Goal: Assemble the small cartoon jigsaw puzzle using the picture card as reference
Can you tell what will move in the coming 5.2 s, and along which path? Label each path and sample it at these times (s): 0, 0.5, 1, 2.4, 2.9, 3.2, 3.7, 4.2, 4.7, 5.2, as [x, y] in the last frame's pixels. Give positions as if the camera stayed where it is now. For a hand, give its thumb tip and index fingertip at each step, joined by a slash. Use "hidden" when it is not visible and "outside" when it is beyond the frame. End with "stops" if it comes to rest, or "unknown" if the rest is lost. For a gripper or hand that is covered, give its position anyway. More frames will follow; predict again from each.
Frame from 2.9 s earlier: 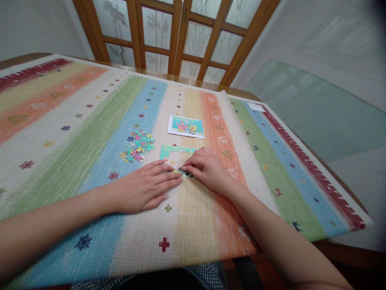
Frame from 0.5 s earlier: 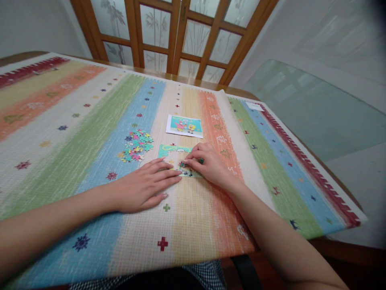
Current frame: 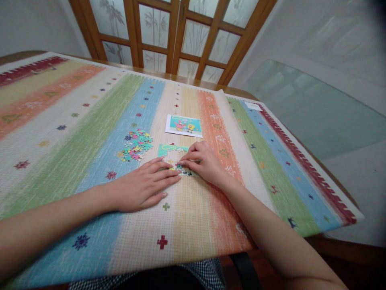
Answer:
left hand: [167, 196]/[181, 180] [167, 196]/[181, 180] [167, 196]/[182, 180] [167, 195]/[181, 174] [137, 143]/[140, 139] [133, 147]/[136, 143] [137, 158]/[137, 155] [137, 159]/[137, 155] [140, 161]/[139, 157] [142, 148]/[139, 148]
right hand: [180, 163]/[180, 162] [180, 163]/[178, 163] [181, 164]/[178, 163] [187, 168]/[185, 170] [193, 160]/[192, 161] [196, 158]/[194, 159] [195, 158]/[193, 160] [194, 160]/[192, 161] [193, 159]/[192, 161] [190, 160]/[189, 163]

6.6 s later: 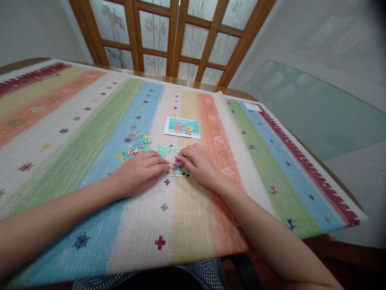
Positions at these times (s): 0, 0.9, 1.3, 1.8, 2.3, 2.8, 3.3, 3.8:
left hand: [162, 172]/[170, 171] [163, 179]/[172, 177] [165, 179]/[173, 177] [163, 178]/[174, 178] [163, 178]/[174, 178] [138, 142]/[142, 141] [126, 141]/[131, 137] [136, 148]/[137, 142]
right hand: [177, 158]/[179, 163] [173, 161]/[175, 164] [173, 163]/[173, 163] [178, 165]/[177, 164] [179, 165]/[174, 165] [198, 149]/[191, 147] [213, 140]/[198, 141] [214, 141]/[198, 142]

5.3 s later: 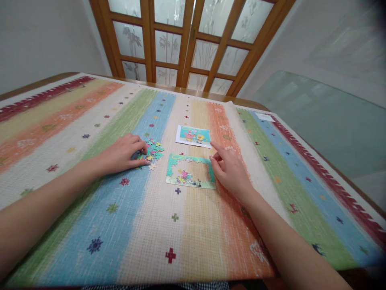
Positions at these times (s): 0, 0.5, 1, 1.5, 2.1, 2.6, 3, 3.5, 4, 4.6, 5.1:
pink and teal puzzle piece: hidden hidden hidden hidden hidden hidden hidden hidden [143, 153] [180, 173] [188, 167]
left hand: [149, 163]/[144, 155] [149, 152]/[146, 154] [145, 156]/[145, 156] [141, 161]/[141, 156] [140, 156]/[140, 151] [142, 160]/[140, 158] [140, 162]/[142, 157] [141, 163]/[142, 156] [142, 157]/[141, 158] [166, 180]/[177, 177] [175, 170]/[182, 164]
right hand: [213, 159]/[209, 144] [212, 159]/[208, 145] [211, 159]/[207, 146] [212, 159]/[207, 146] [211, 160]/[207, 146] [211, 160]/[206, 145] [211, 160]/[205, 146] [212, 160]/[205, 147] [212, 159]/[206, 146] [188, 174]/[188, 185] [193, 169]/[197, 176]

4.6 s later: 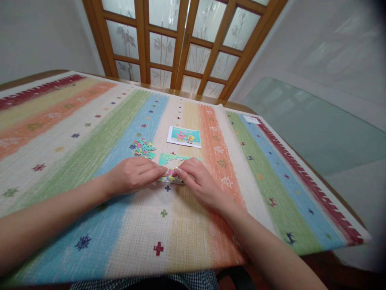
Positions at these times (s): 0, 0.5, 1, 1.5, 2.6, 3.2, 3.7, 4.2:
pink and teal puzzle piece: [169, 171] [177, 165] [172, 170] stops
left hand: [156, 177]/[166, 175] [165, 168]/[171, 162] [168, 169]/[171, 169] [169, 170]/[164, 172] [143, 149]/[137, 151] [134, 139]/[137, 140] [141, 148]/[139, 144] [143, 147]/[139, 144]
right hand: [176, 171]/[176, 182] [182, 166]/[185, 174] [175, 170]/[178, 175] [179, 176]/[179, 178] [179, 183]/[175, 183] stops

